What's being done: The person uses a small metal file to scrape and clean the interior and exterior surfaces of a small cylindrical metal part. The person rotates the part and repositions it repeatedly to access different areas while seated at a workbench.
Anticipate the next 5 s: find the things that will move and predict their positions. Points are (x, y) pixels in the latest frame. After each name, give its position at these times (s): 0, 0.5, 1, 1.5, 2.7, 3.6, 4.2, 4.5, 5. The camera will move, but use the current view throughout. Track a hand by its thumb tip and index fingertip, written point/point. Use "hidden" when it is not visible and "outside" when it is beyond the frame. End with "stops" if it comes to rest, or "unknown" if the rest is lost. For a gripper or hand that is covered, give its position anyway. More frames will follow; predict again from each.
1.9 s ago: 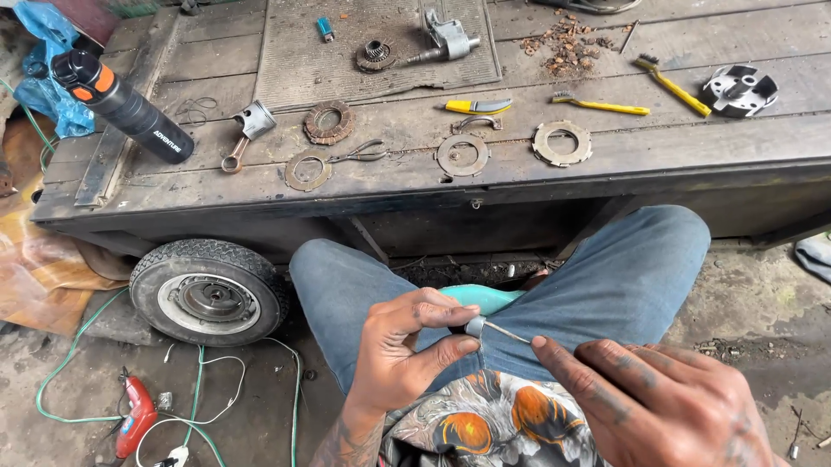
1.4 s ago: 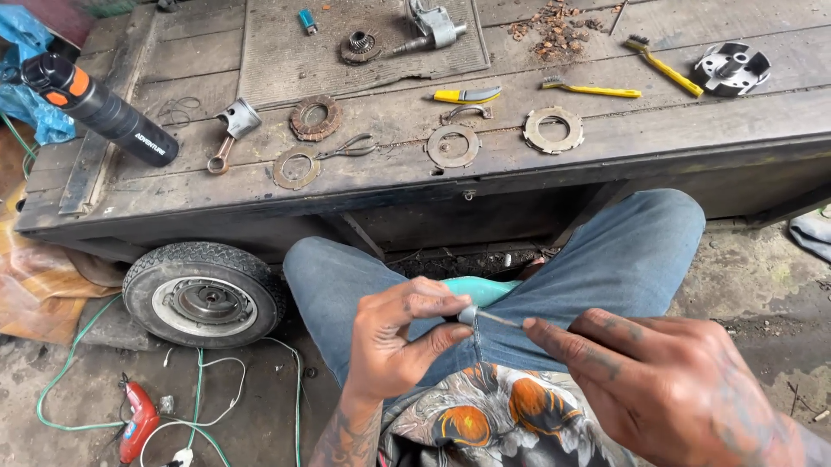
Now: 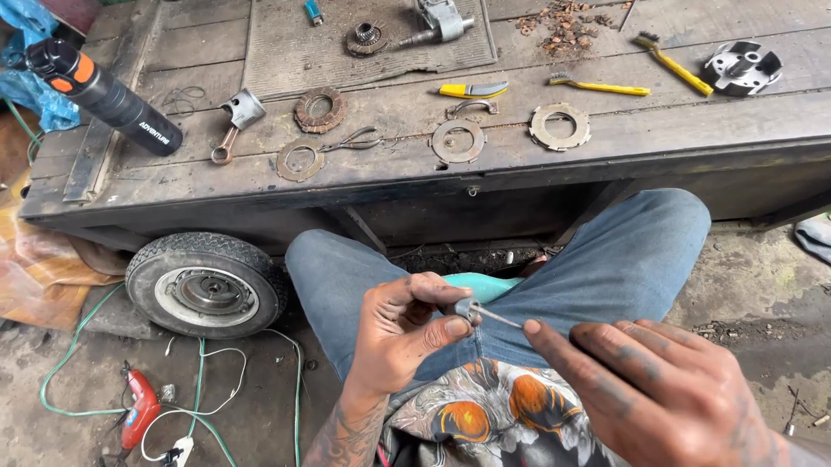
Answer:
small grey cylindrical metal part: (465, 310) (470, 310) (474, 326) (476, 350) (482, 338) (490, 314) (490, 302) stops
small metal file with dark handle: (548, 337) (549, 341) (680, 316) (724, 345) (548, 362) (556, 344) (556, 330) (559, 327) (560, 323)
left hand: (466, 325)/(466, 299) (474, 328)/(470, 300) (471, 337)/(472, 309) (470, 358)/(476, 330) (479, 352)/(475, 321) (493, 332)/(487, 301) (497, 317)/(490, 294) stops
right hand: (571, 357)/(537, 325) (564, 364)/(530, 330) (677, 325)/(654, 288) (716, 364)/(706, 320) (562, 402)/(536, 356) (576, 376)/(535, 332) (577, 357)/(536, 316) (575, 345)/(538, 311) (590, 348)/(542, 308)

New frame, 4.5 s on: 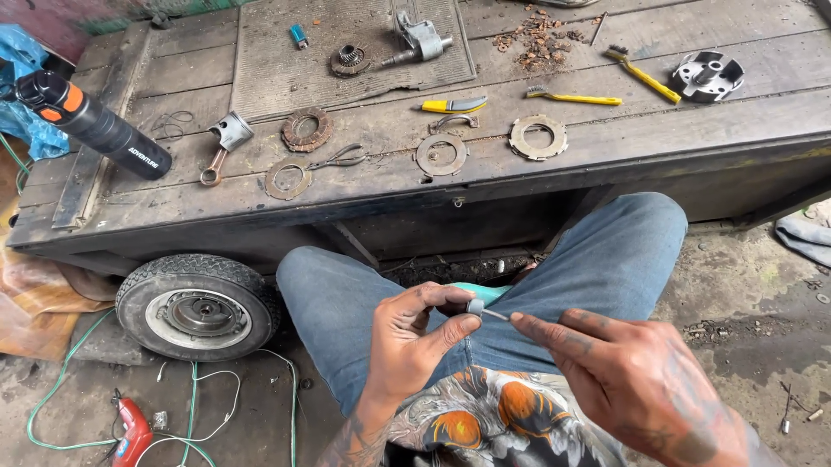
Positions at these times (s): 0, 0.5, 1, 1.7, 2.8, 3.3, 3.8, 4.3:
small grey cylindrical metal part: (473, 307) (470, 310) (478, 352) (460, 354) (465, 370) (471, 368) (472, 370) (474, 375)
small metal file with dark handle: (538, 331) (538, 327) (595, 270) (618, 388) (553, 374) (552, 373) (557, 377) (562, 376)
left hand: (479, 320)/(473, 298) (478, 322)/(470, 300) (484, 371)/(477, 343) (457, 368)/(450, 337) (460, 350)/(450, 343) (471, 345)/(459, 347) (473, 345)/(462, 347) (478, 352)/(467, 350)
right hand: (554, 348)/(517, 316) (567, 350)/(519, 314) (611, 289)/(579, 258) (607, 394)/(596, 375) (555, 359)/(543, 366) (558, 353)/(549, 366) (573, 358)/(546, 367) (587, 370)/(547, 367)

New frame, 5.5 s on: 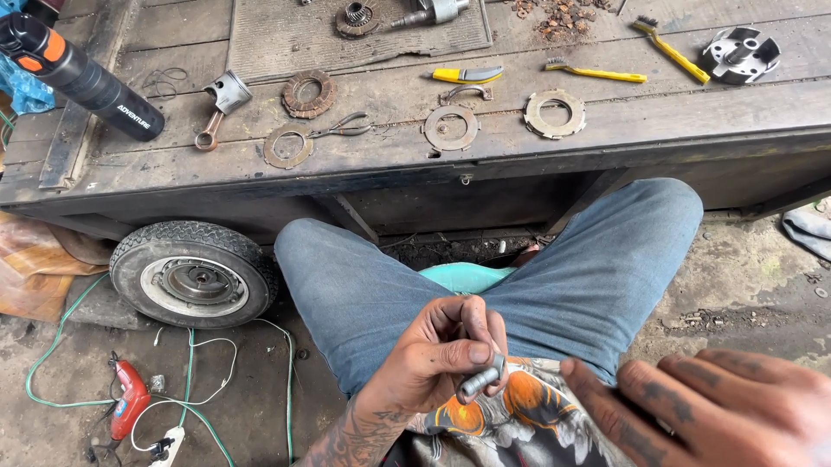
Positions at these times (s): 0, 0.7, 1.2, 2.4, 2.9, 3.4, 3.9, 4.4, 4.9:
small grey cylindrical metal part: (483, 376) (483, 370) (482, 366) (487, 356) (492, 355) (482, 352) (488, 333) (489, 323) (480, 336)
small metal file with dark handle: (591, 380) (580, 384) (576, 374) (577, 364) (602, 395) (551, 389) (558, 349) (562, 348) (575, 365)
left hand: (489, 350)/(477, 349) (488, 345)/(476, 344) (486, 341)/(475, 340) (483, 339)/(479, 336) (479, 364)/(471, 337) (474, 373)/(464, 356) (490, 351)/(484, 334) (491, 338)/(485, 324) (472, 356)/(466, 346)
right hand: (613, 374)/(569, 364) (575, 357)/(588, 385) (583, 354)/(563, 359) (588, 353)/(556, 346) (623, 404)/(599, 368) (564, 405)/(550, 368) (584, 395)/(540, 339) (604, 370)/(544, 331) (596, 385)/(553, 353)

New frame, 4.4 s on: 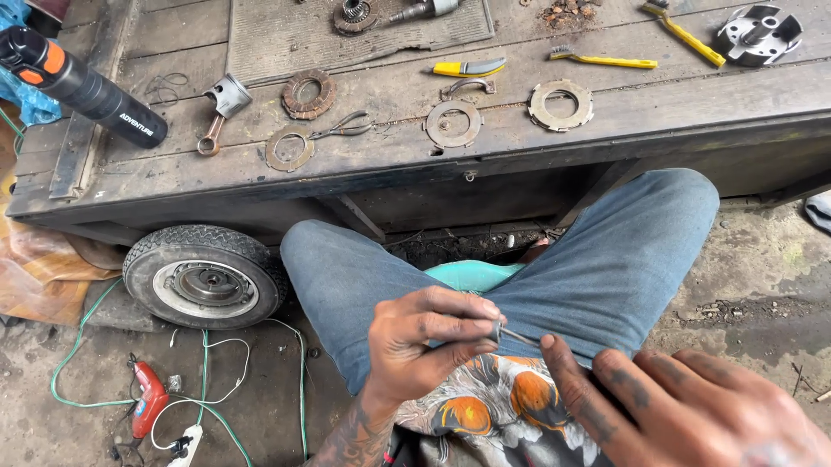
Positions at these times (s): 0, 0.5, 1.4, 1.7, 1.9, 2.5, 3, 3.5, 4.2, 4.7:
small grey cylindrical metal part: (492, 331) (482, 346) (465, 344) (467, 340) (475, 338) (468, 326) (474, 333) (476, 343) (479, 335) (459, 340)
small metal file with dark handle: (569, 357) (582, 376) (571, 369) (589, 381) (571, 369) (554, 342) (556, 352) (562, 368) (560, 365) (567, 370)
left hand: (494, 346)/(488, 332) (475, 366)/(468, 357) (458, 361)/(442, 325) (464, 359)/(447, 320) (476, 357)/(457, 326) (458, 322)/(455, 310) (463, 327)/(465, 318) (466, 338)/(467, 326) (477, 346)/(460, 331) (453, 359)/(430, 336)
right hand: (613, 381)/(550, 339) (604, 397)/(559, 363) (553, 344)/(611, 376) (569, 355)/(620, 387) (576, 355)/(547, 350) (557, 349)/(532, 324) (565, 348)/(540, 340) (573, 395)/(542, 362) (598, 378)/(534, 352) (605, 370)/(554, 346)

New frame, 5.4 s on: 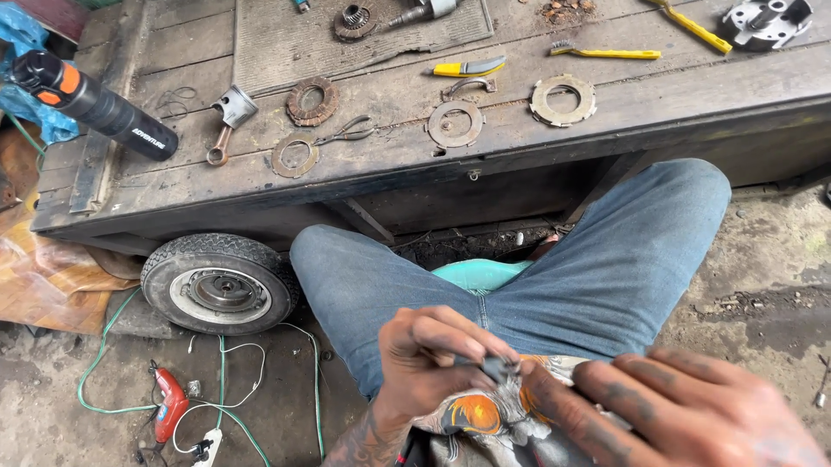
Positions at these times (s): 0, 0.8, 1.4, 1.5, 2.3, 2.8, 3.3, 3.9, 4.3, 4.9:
small grey cylindrical metal part: (495, 368) (396, 224) (353, 206) (348, 204) (319, 193) (352, 159) (390, 137) (411, 127) (421, 100) (415, 102)
small metal file with dark handle: (565, 385) (782, 310) (692, 241) (676, 240) (499, 222) (458, 189) (471, 105) (447, 53) (467, 51) (464, 79)
left hand: (494, 380)/(474, 355) (406, 236)/(388, 215) (391, 119)/(390, 108) (392, 148)/(392, 144) (305, 193)/(314, 184) (359, 160)/(358, 147) (392, 139)/(390, 132) (412, 127)/(412, 118) (417, 105)/(419, 95) (417, 101)/(419, 95)
right hand: (581, 399)/(543, 383) (788, 328)/(767, 293) (694, 246)/(681, 233) (680, 246)/(669, 235) (501, 227)/(494, 217) (465, 195)/(461, 189) (470, 109)/(487, 87) (450, 48)/(454, 33) (456, 67)/(465, 37) (447, 87)/(458, 78)

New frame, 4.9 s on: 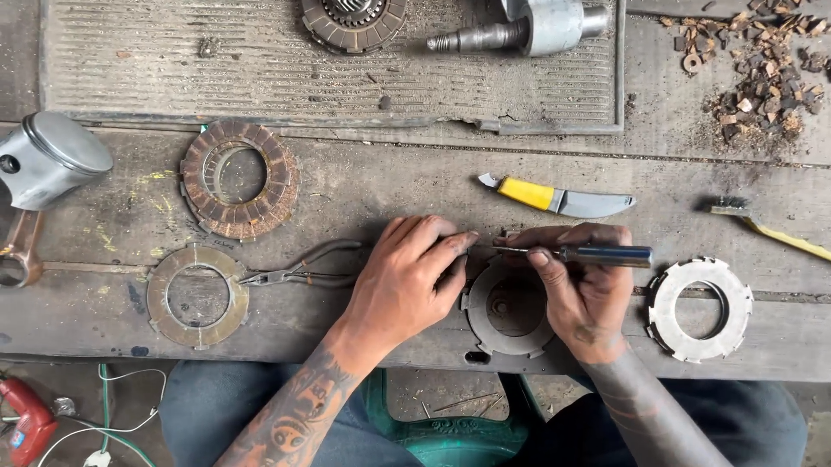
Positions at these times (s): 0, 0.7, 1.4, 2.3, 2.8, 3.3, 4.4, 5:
small grey cylindrical metal part: (457, 257) (463, 255) (464, 254) (464, 250) (467, 246) (473, 232) (468, 224) (468, 220)
small metal file with dark handle: (565, 253) (556, 260) (553, 266) (552, 277) (549, 279) (551, 279) (545, 285) (544, 285)
left hand: (463, 256)/(469, 246) (461, 255)/(473, 247) (464, 255)/(475, 245) (467, 254)/(476, 243) (469, 254)/(473, 234) (465, 247)/(483, 242) (462, 244)/(471, 233) (458, 239)/(471, 226)
right hand: (527, 251)/(553, 240) (516, 255)/(543, 251) (517, 260)/(539, 255) (514, 263)/(540, 258) (510, 266)/(534, 259) (504, 267)/(533, 259) (497, 272)/(526, 269) (504, 274)/(538, 278)

